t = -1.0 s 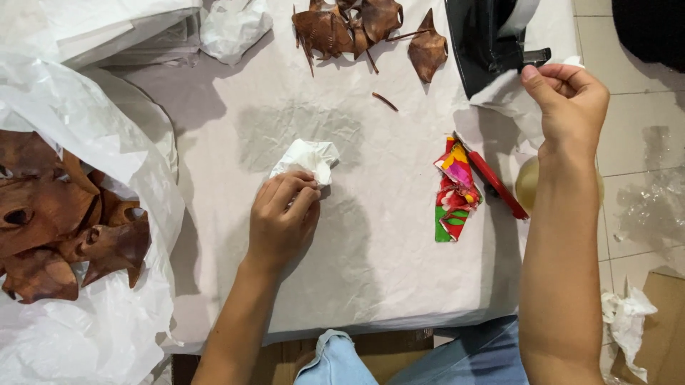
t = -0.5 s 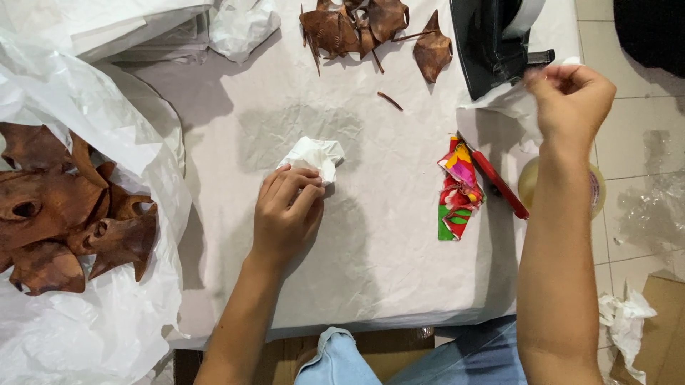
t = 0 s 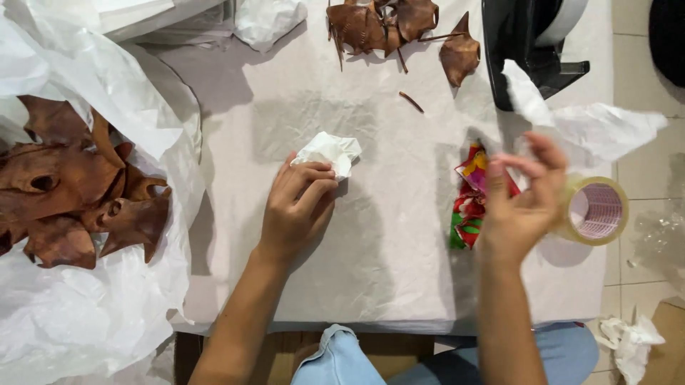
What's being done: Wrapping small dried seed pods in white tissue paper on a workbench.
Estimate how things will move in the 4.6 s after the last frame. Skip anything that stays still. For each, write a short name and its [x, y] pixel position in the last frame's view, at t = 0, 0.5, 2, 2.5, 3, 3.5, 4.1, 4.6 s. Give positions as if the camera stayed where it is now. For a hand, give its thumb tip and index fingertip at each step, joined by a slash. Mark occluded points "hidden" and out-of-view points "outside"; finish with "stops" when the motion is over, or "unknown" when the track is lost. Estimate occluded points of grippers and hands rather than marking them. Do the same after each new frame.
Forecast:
small tissue-wrapped bundle: [330, 154] [334, 162] [347, 179] [313, 22] hidden hidden hidden hidden
torn sheet of white tissue paper: [580, 126] [580, 126] [580, 126] [580, 126] [580, 126] [580, 126] [580, 126] [356, 216]
left hand: [334, 189]/[334, 187] [336, 186]/[327, 172] [328, 195]/[326, 191] [312, 48]/[329, 36] [328, 89]/[312, 38] [313, 224]/[298, 183] [303, 297]/[301, 260] [300, 290]/[297, 262]
right hand: [495, 153]/[500, 159] [345, 191]/[369, 150] [334, 191]/[333, 177] [371, 176]/[390, 145] [363, 175]/[377, 147] [321, 184]/[341, 145] [394, 239]/[387, 218] [387, 241]/[380, 223]

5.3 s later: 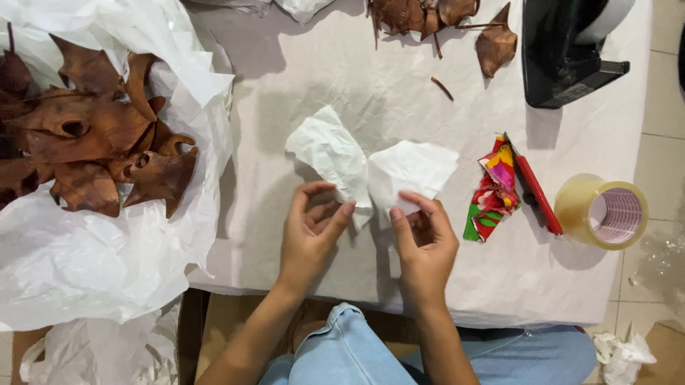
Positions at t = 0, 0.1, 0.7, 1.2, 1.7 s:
torn sheet of white tissue paper: [369, 171] [363, 176] [353, 189] [348, 178] [345, 167]
left hand: [351, 209]/[332, 186] [338, 208]/[317, 182] [315, 222]/[310, 181] [355, 220]/[340, 170] [357, 224]/[349, 173]
right hand: [392, 214]/[403, 194] [393, 224]/[412, 191] [377, 226]/[390, 188] [381, 215]/[388, 182] [366, 198]/[373, 155]

